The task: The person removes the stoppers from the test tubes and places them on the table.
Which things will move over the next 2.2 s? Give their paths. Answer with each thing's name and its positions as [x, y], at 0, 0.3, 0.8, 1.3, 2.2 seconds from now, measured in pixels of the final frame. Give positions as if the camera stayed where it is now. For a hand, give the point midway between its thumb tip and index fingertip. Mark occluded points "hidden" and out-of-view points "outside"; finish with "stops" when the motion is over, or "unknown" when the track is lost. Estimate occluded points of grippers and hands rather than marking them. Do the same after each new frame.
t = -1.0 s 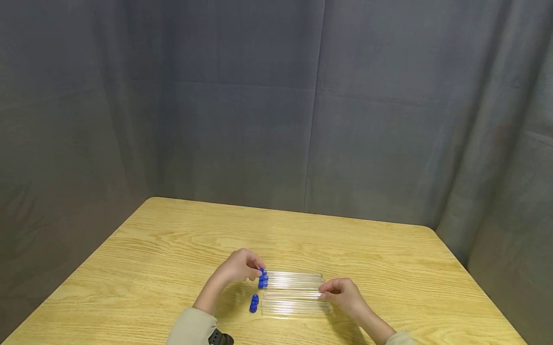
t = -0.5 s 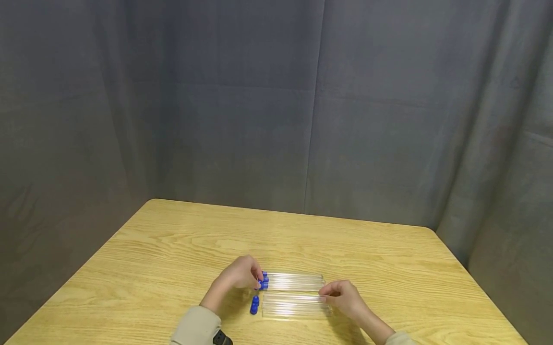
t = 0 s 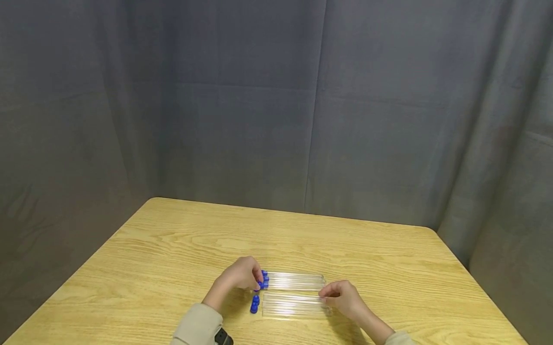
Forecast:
right hand: [319, 292] [318, 292] [319, 289] [319, 283] [318, 280]

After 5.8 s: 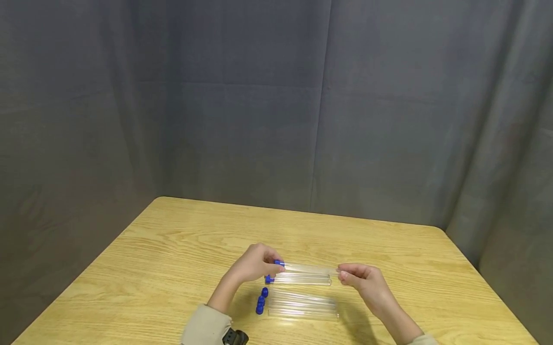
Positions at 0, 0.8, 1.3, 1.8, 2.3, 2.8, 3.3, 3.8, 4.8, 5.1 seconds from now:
blue stopper: [279, 264] [277, 256] [275, 255] [275, 254] [272, 254] [268, 255] [268, 261] [267, 262] [266, 265] [266, 271]
clear test tube: [310, 269] [309, 263] [308, 263] [309, 262] [314, 261] [308, 276] [305, 282] [302, 291] stops
left hand: [285, 263] [284, 254] [282, 253] [280, 255] [278, 253] [274, 250] [275, 256] [274, 257] [270, 263] [269, 268]
right hand: [336, 264] [337, 262] [336, 262] [337, 263] [341, 262] [336, 268] [330, 274] [326, 284] stops

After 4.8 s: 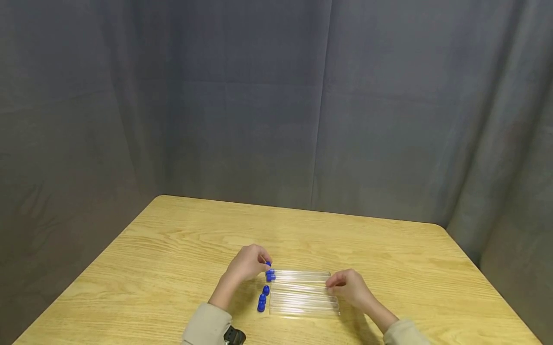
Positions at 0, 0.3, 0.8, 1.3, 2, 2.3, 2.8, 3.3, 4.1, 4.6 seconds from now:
blue stopper: [268, 264] [267, 269] [267, 277] [266, 280] stops
blue stopper: [271, 278] [271, 278] [271, 278] [271, 278] [271, 278] [271, 278] [272, 278] [274, 279] [280, 268] [284, 269]
clear test tube: [301, 279] [301, 279] [301, 279] [301, 279] [301, 279] [301, 279] [301, 279] [304, 279] [309, 271] [313, 270]
left hand: [271, 262] [270, 266] [267, 273] [267, 275] [265, 272] [267, 273] [267, 273] [267, 273] [267, 270] [272, 265]
right hand: [325, 283] [328, 282] [328, 280] [328, 277] [325, 270] [325, 273] [324, 277] [325, 275] [332, 266] [337, 261]

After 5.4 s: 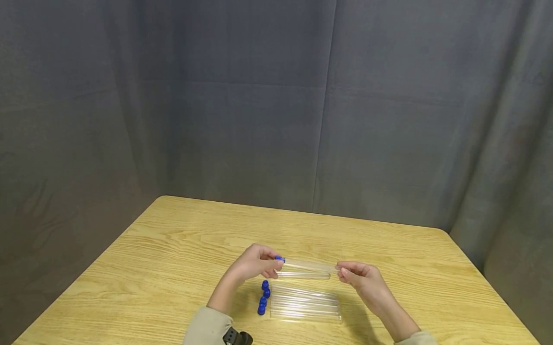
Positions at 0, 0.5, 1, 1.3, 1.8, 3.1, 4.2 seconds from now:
blue stopper: [281, 260] [278, 256] [275, 253] [275, 250] [276, 254] [266, 256] [267, 258]
clear test tube: [311, 265] [309, 262] [307, 261] [308, 260] [309, 261] [304, 275] [303, 282]
left hand: [284, 258] [283, 254] [281, 251] [281, 248] [280, 254] [271, 252] [271, 255]
right hand: [336, 262] [333, 261] [335, 260] [335, 260] [337, 260] [333, 266] [327, 278]

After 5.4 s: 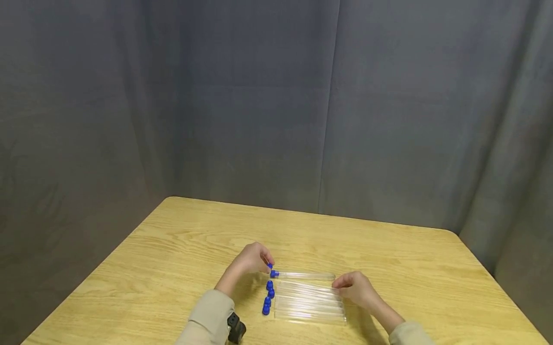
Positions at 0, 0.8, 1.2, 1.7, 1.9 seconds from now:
blue stopper: [275, 274] [275, 274] [275, 274] [284, 273] [288, 274]
clear test tube: [305, 276] [305, 276] [306, 276] [314, 275] [317, 273]
right hand: [332, 283] [329, 265] [327, 272] [339, 271] [342, 268]

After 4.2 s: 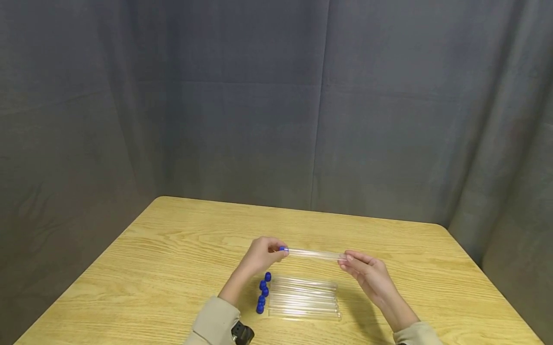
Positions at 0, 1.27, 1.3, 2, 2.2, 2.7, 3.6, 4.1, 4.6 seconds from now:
blue stopper: [283, 249] [280, 247] [280, 247] [277, 249] [277, 249] [275, 251] [271, 253] [271, 252] [272, 257]
clear test tube: [315, 254] [314, 253] [314, 253] [316, 261] [313, 263] [307, 271] [304, 276] stops
left hand: [288, 246] [286, 245] [286, 245] [281, 245] [281, 244] [280, 247] [275, 249] [275, 249] [275, 254]
right hand: [343, 250] [344, 249] [345, 249] [339, 255] [337, 255] [332, 263] [328, 273] stops

